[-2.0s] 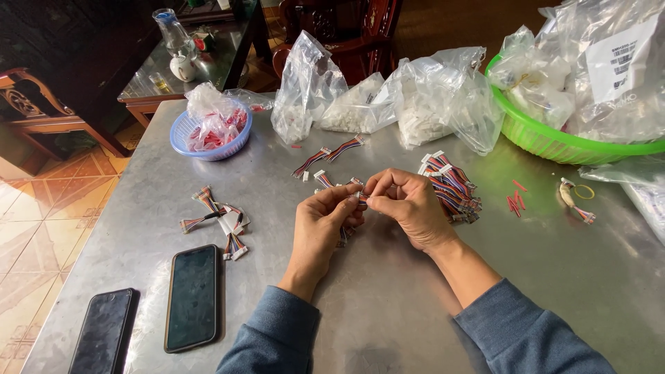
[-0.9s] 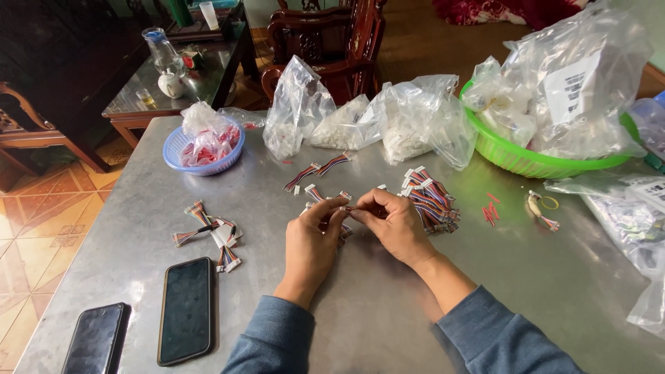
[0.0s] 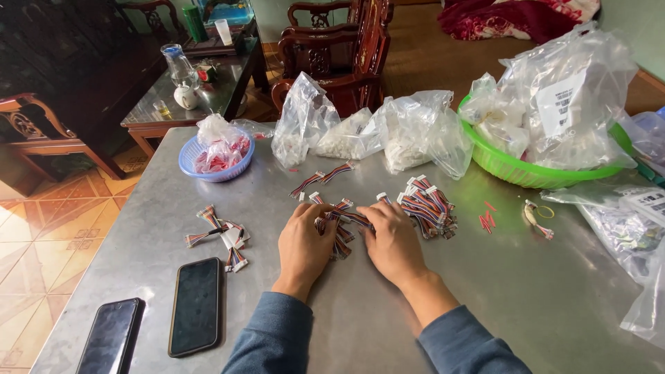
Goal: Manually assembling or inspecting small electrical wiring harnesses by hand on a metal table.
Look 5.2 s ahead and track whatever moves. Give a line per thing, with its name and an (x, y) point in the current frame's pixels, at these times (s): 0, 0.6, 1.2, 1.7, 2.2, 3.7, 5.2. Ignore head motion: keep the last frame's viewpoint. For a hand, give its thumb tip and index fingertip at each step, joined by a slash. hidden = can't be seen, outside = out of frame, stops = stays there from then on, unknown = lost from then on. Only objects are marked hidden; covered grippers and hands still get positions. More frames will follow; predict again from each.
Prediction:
multicolored wire harness with loose ends: (355, 216) (357, 213) (364, 211) (363, 205) (365, 207) (365, 209) (360, 212)
left hand: (334, 225)/(333, 211) (333, 224)/(325, 199) (318, 208)/(323, 203) (358, 228)/(355, 224) (351, 220)/(356, 222) (350, 215)/(350, 209) (343, 221)/(349, 207)
right hand: (365, 228)/(358, 210) (366, 220)/(366, 219) (366, 216)/(367, 215) (355, 214)/(362, 213) (353, 212)/(358, 222) (356, 216)/(360, 218) (352, 223)/(354, 220)

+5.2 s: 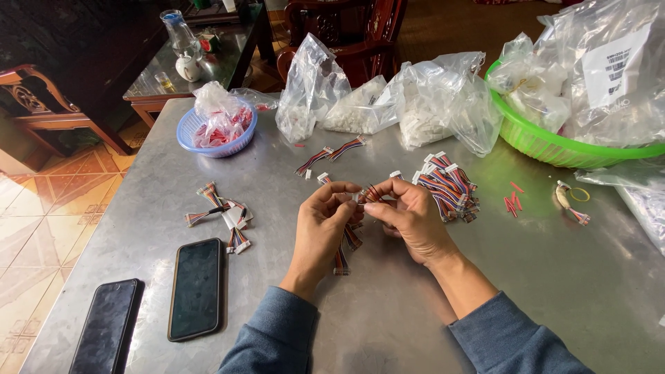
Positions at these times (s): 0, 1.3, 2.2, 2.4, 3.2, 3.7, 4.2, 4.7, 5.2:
multicolored wire harness with loose ends: (372, 194) (386, 191) (377, 193) (379, 196) (378, 195) (374, 194) (376, 198) stops
right hand: (363, 206)/(366, 202) (374, 199)/(380, 198) (366, 203)/(371, 199) (362, 209)/(366, 203) (373, 206)/(378, 202) (369, 203)/(374, 204) (364, 206)/(367, 204) (372, 197)/(375, 195) (374, 204)/(379, 203)

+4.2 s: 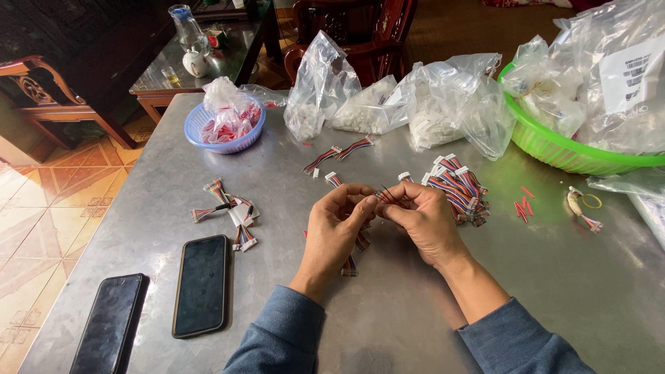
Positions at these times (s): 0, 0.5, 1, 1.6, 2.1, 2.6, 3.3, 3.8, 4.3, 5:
right hand: (373, 206)/(376, 204) (383, 197)/(386, 196) (384, 205)/(390, 203) (378, 203)/(380, 201) (375, 204)/(379, 200) (386, 202)/(390, 202) (380, 200)/(382, 200) (373, 205)/(375, 202) (372, 203)/(374, 196) (385, 204)/(389, 204)

